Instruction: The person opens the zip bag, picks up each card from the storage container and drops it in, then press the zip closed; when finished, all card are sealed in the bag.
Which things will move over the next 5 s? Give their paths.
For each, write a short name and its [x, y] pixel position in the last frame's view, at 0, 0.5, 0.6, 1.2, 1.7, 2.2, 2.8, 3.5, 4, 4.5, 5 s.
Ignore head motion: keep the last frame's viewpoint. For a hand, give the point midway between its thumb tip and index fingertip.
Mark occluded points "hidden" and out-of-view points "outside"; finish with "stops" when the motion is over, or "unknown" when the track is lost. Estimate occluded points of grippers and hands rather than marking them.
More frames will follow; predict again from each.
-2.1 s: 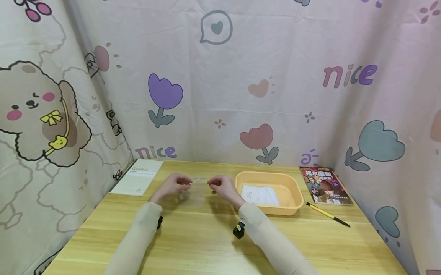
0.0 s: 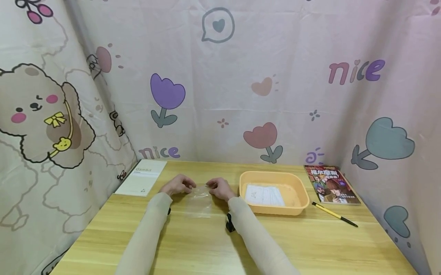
clear plastic zip bag: [199, 201] [199, 200] [199, 199] [203, 192] [208, 188] [217, 187] [221, 192] [224, 193] [229, 189] [232, 186] [230, 185]
left hand: [188, 191] [188, 189] [189, 187] [192, 178] [197, 175] [205, 173] [213, 175] [220, 178] [224, 182] [228, 184] [225, 181]
right hand: [203, 190] [202, 189] [202, 188] [208, 181] [213, 176] [221, 176] [221, 184] [223, 185] [224, 187] [224, 189] [225, 183]

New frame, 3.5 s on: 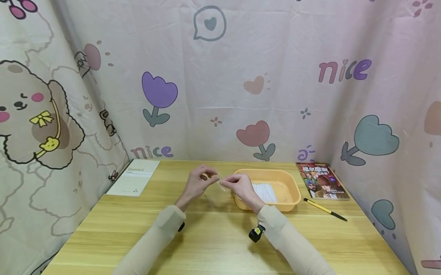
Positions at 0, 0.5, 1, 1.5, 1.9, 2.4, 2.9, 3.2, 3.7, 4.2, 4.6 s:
clear plastic zip bag: [217, 192] [222, 187] [225, 185] [224, 184] [225, 184] [228, 183] [226, 183] [225, 184] stops
left hand: [213, 177] [217, 180] [221, 183] [218, 179] [220, 181] [221, 181] [221, 180] [219, 177] [213, 176] [216, 174] [214, 173]
right hand: [217, 184] [217, 185] [217, 188] [218, 182] [219, 180] [222, 180] [220, 182] [222, 182] [223, 179] [221, 182] [225, 178]

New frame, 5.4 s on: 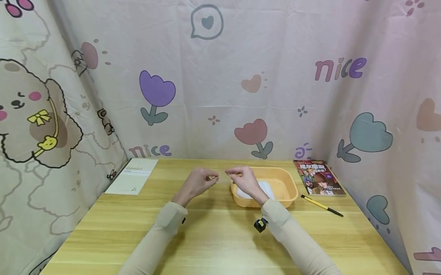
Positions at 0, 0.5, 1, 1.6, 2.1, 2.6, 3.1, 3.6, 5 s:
white printed card: [244, 192] [244, 192] [244, 192] [244, 192] [244, 192] [244, 192] [247, 191] [247, 190] [240, 180]
right hand: [224, 175] [221, 173] [222, 176] [236, 172] [247, 180] [248, 186] [248, 188] [248, 187] [250, 166]

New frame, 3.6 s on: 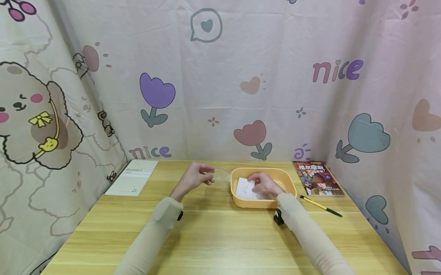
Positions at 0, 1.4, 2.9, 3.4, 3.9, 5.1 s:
white printed card: [245, 188] [244, 176] [229, 157] [225, 164] [223, 169] [218, 177]
right hand: [247, 188] [249, 167] [239, 153] [233, 158] [228, 163] [225, 169]

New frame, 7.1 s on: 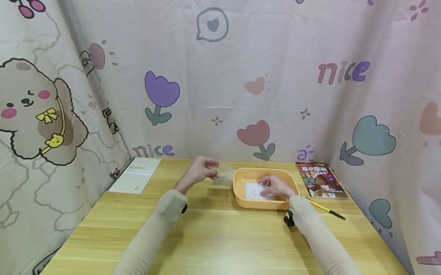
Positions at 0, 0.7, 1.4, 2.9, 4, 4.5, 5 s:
white printed card: [254, 191] [255, 190] [255, 187] [249, 163] [234, 158] [231, 163] [229, 167]
right hand: [256, 190] [255, 190] [256, 183] [255, 158] [240, 156] [236, 159] [233, 163]

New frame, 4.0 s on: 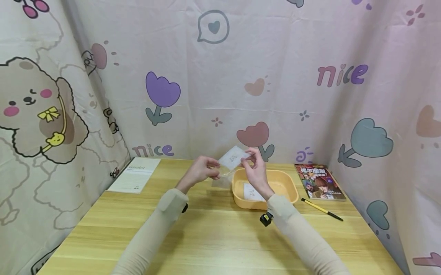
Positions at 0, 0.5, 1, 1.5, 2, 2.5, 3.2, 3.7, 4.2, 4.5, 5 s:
white printed card: [234, 158] [230, 163] [228, 166] [225, 171] [225, 175] [223, 179] stops
right hand: [240, 156] [235, 159] [232, 163] [230, 166] [228, 169] [230, 169] [239, 172] [249, 177] [253, 186] [253, 188] [253, 191]

